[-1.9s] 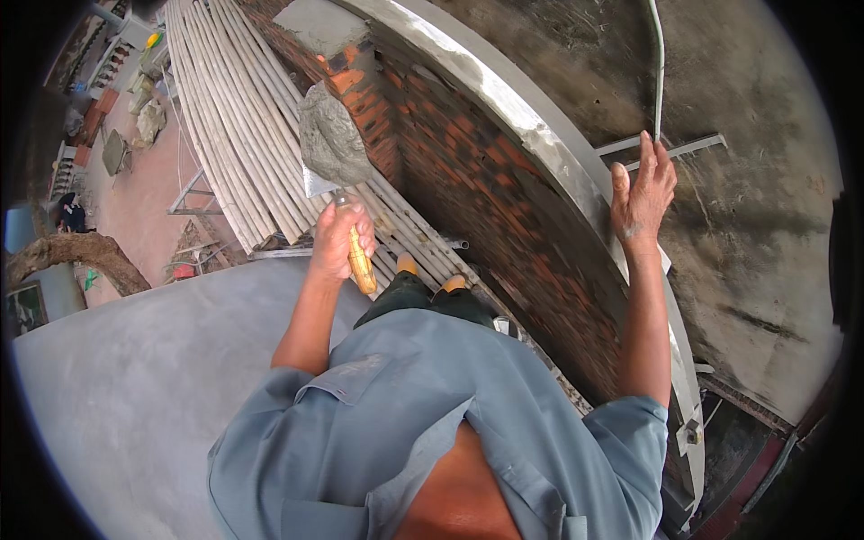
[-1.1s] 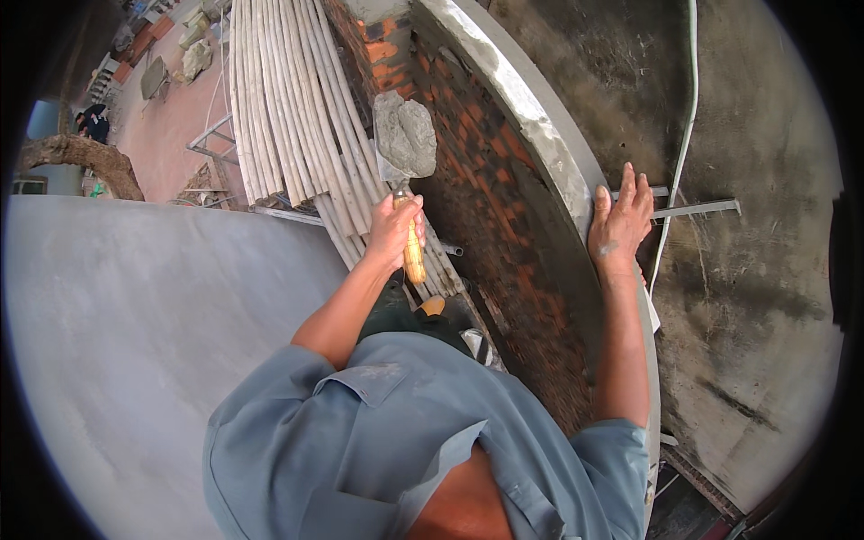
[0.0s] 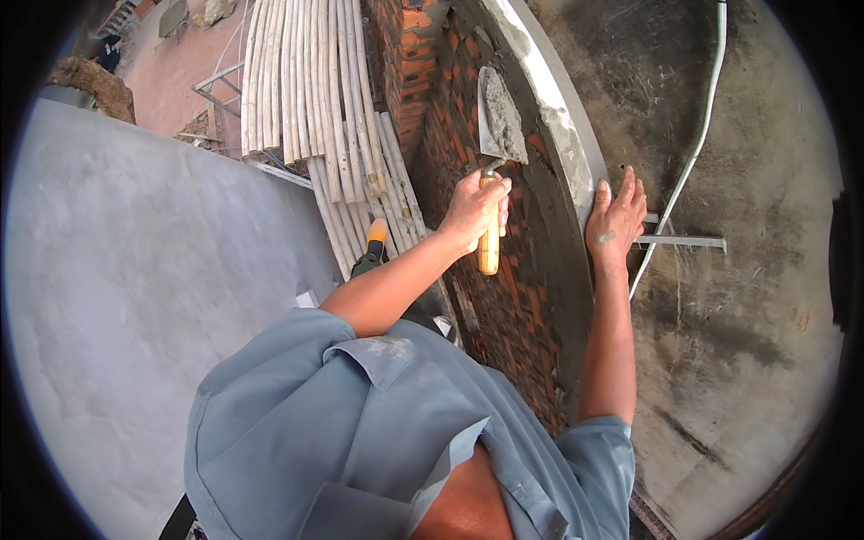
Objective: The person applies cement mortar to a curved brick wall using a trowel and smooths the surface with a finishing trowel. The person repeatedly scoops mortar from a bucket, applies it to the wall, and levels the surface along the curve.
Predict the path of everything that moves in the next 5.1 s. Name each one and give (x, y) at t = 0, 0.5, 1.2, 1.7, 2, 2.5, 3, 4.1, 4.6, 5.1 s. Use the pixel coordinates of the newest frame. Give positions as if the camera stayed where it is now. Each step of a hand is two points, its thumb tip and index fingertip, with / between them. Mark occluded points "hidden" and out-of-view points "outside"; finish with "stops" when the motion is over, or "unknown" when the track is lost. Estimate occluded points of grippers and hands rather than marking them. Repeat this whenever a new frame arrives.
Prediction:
pointed trowel with wooden handle: (495, 155) (546, 190) (513, 133) (506, 98) (459, 72) (489, 57) (460, 49) (475, 107) (474, 116) (471, 160)
left hand: (510, 182)/(503, 186) (552, 200)/(540, 198) (521, 147)/(510, 145) (514, 119)/(506, 122) (470, 83)/(464, 86) (499, 68)/(491, 65) (458, 61)/(447, 57) (488, 116)/(479, 114) (488, 127)/(479, 125) (483, 178)/(475, 179)

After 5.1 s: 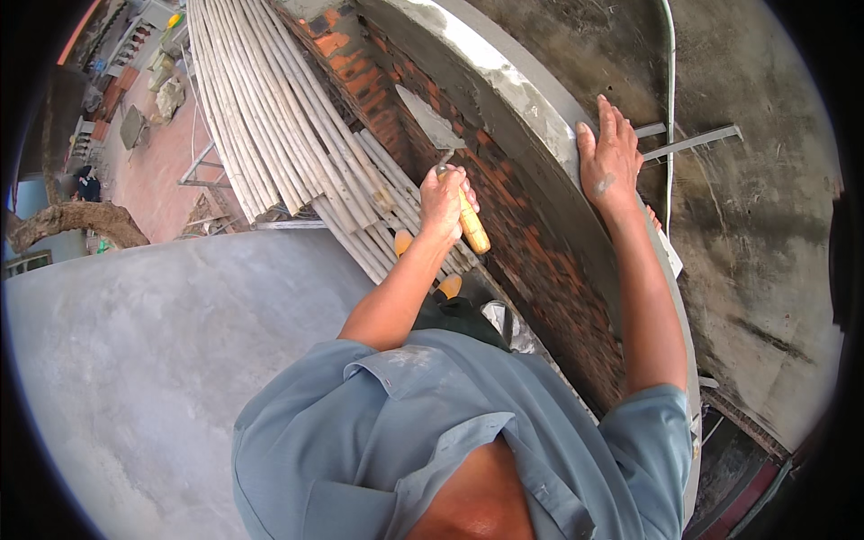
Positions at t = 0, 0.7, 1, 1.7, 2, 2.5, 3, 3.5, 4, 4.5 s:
pointed trowel with wooden handle: (444, 154) (505, 156) (467, 146) (371, 63) (371, 47) (505, 151) (515, 200) (388, 186) (457, 225) (525, 259)
left hand: (464, 167)/(456, 171) (524, 175)/(514, 177) (492, 155)/(482, 159) (382, 66)/(378, 73) (376, 46)/(376, 55) (510, 171)/(496, 185) (521, 224)/(513, 235) (399, 184)/(393, 196) (440, 235)/(430, 230) (504, 264)/(493, 252)
right hand: (582, 127)/(604, 100) (582, 124)/(604, 97) (583, 124)/(605, 97) (589, 133)/(607, 103) (592, 139)/(608, 104) (589, 136)/(605, 106) (577, 125)/(600, 96) (570, 117)/(601, 93) (604, 152)/(635, 128) (641, 354)/(680, 331)

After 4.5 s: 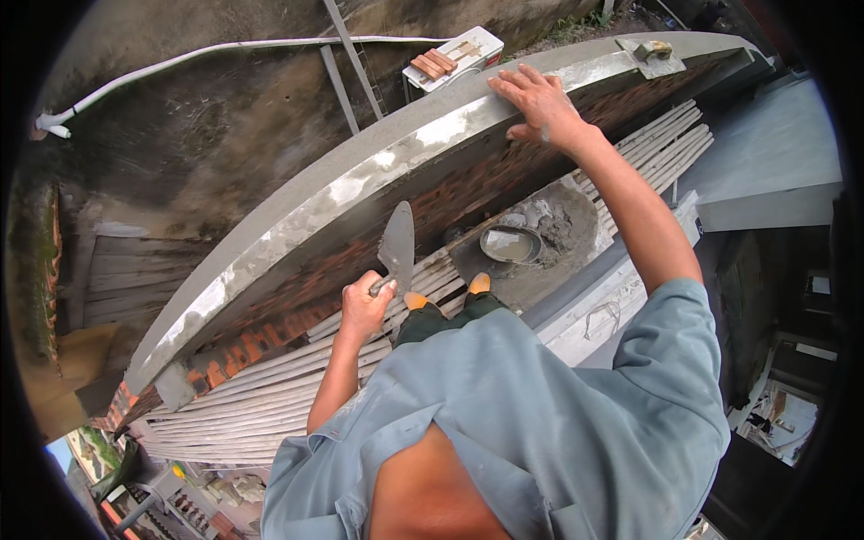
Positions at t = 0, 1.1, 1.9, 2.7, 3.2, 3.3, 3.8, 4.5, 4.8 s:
pointed trowel with wooden handle: (393, 261) (430, 244) (463, 264) (515, 205) (529, 205) (534, 215) (547, 222) (556, 213) (573, 224)
white rectangular plastering float: (501, 240) (501, 240) (501, 240) (501, 240) (488, 241) (485, 242) (516, 242) (552, 251) (584, 210)
left hand: (393, 283)/(382, 291) (422, 270)/(410, 271) (463, 280)/(454, 272) (505, 211)/(499, 208) (524, 210)/(515, 207) (528, 220)/(520, 217) (543, 221)/(531, 224) (547, 216)/(540, 224) (555, 260)/(545, 248)
right hand: (517, 129)/(492, 81) (536, 128)/(548, 85) (532, 256)/(532, 263) (504, 239)/(502, 257) (491, 242)/(491, 257) (489, 244)/(489, 257) (511, 239)/(502, 247) (555, 262)/(540, 255) (598, 230)/(572, 206)

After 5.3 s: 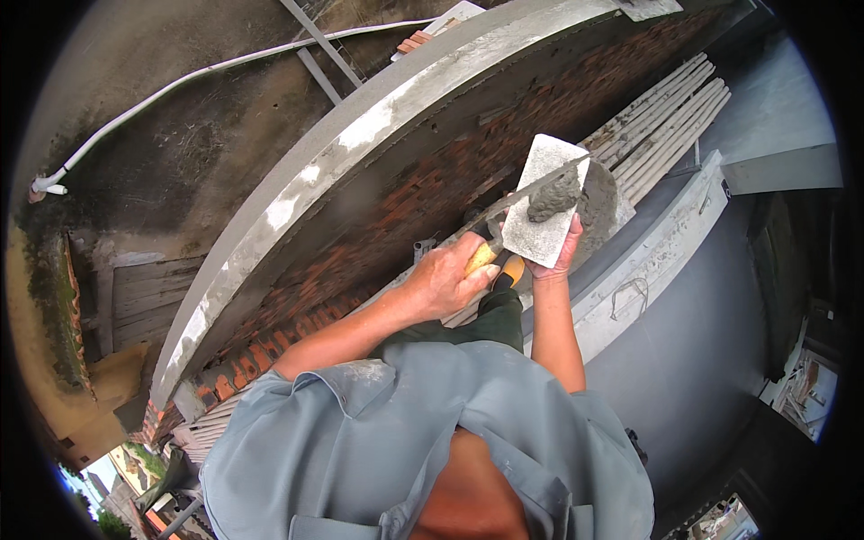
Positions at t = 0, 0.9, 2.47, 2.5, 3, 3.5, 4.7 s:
pointed trowel with wooden handle: (510, 209) (456, 133) (322, 247) (317, 250) (258, 313) (235, 327) (342, 286)
white rectangular plastering float: (545, 200) (515, 185) (474, 225) (472, 226) (469, 229) (486, 225) (559, 192)
left hand: (488, 271)/(478, 250) (453, 191)/(438, 186) (334, 289)/(322, 293) (329, 292)/(317, 297) (268, 354)/(263, 355) (230, 375)/(217, 370) (333, 332)/(316, 326)
right hand: (582, 215)/(538, 182) (552, 187)/(498, 172) (541, 221)/(484, 195) (539, 220)/(482, 195) (537, 226)/(481, 197) (545, 220)/(490, 195) (603, 199)/(551, 175)

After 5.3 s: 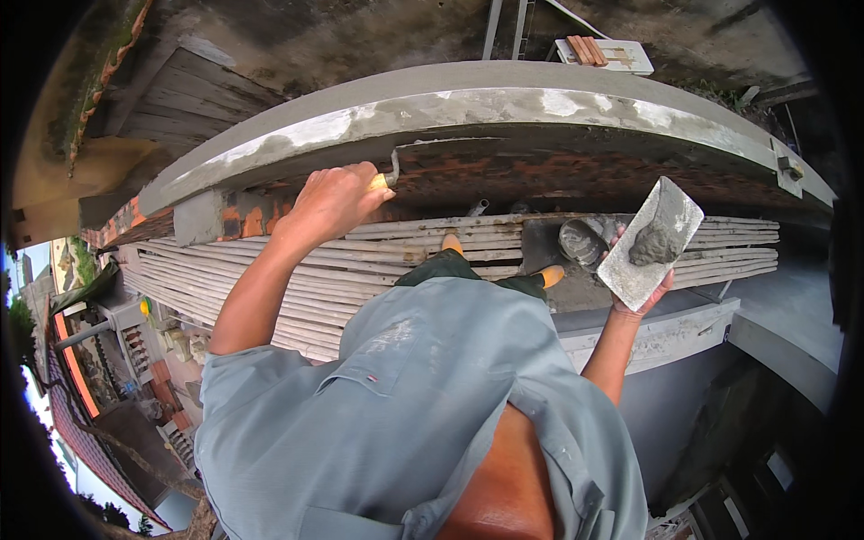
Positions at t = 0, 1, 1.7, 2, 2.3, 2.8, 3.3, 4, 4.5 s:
pointed trowel with wooden handle: (412, 154) (511, 241) (381, 177) (367, 177) (349, 194) (330, 190) (282, 182) (538, 195) (570, 219)
white rectangular plastering float: (651, 243) (601, 209) (649, 226) (644, 226) (640, 222) (642, 221) (640, 228) (598, 243) (645, 288)
left hand: (389, 194)/(362, 187) (457, 249)/(459, 225) (378, 199)/(356, 198) (350, 209)/(326, 206) (331, 216)/(315, 210) (303, 219)/(286, 214) (258, 209)/(251, 202) (494, 222)/(478, 238) (556, 234)/(551, 225)
right hand: (674, 274)/(644, 225) (647, 246)/(603, 209) (676, 247)/(657, 231) (671, 251)/(653, 234) (666, 247)/(646, 220) (670, 251)/(642, 218) (669, 256)/(646, 221) (630, 268)/(592, 218) (661, 310)/(643, 272)

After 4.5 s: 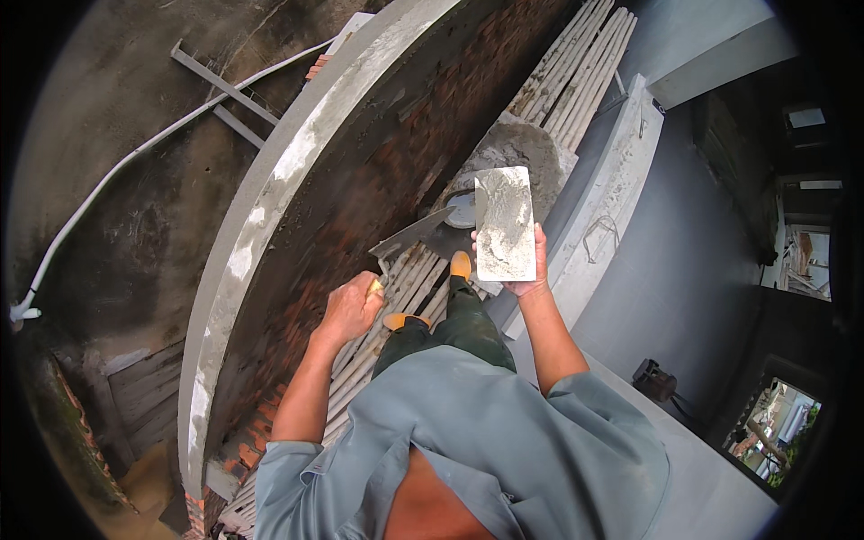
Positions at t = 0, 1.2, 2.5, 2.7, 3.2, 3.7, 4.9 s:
pointed trowel with wooden handle: (396, 250) (471, 193) (451, 210) stops
white rectangular plastering float: (505, 224) (545, 224) (417, 77) (450, 23) (401, 95) (325, 202) (294, 244)
left hand: (380, 291)/(375, 284) (476, 206)/(473, 199) (243, 243)/(258, 207) (243, 242)/(257, 205) (252, 231)/(262, 205) (253, 224)/(262, 201) (257, 218)/(269, 190)
right hand: (539, 223)/(491, 212) (561, 218)/(543, 216) (410, 67)/(434, 71) (443, 18)/(471, 21) (393, 75)/(428, 76) (311, 212)/(355, 183) (269, 262)/(325, 222)

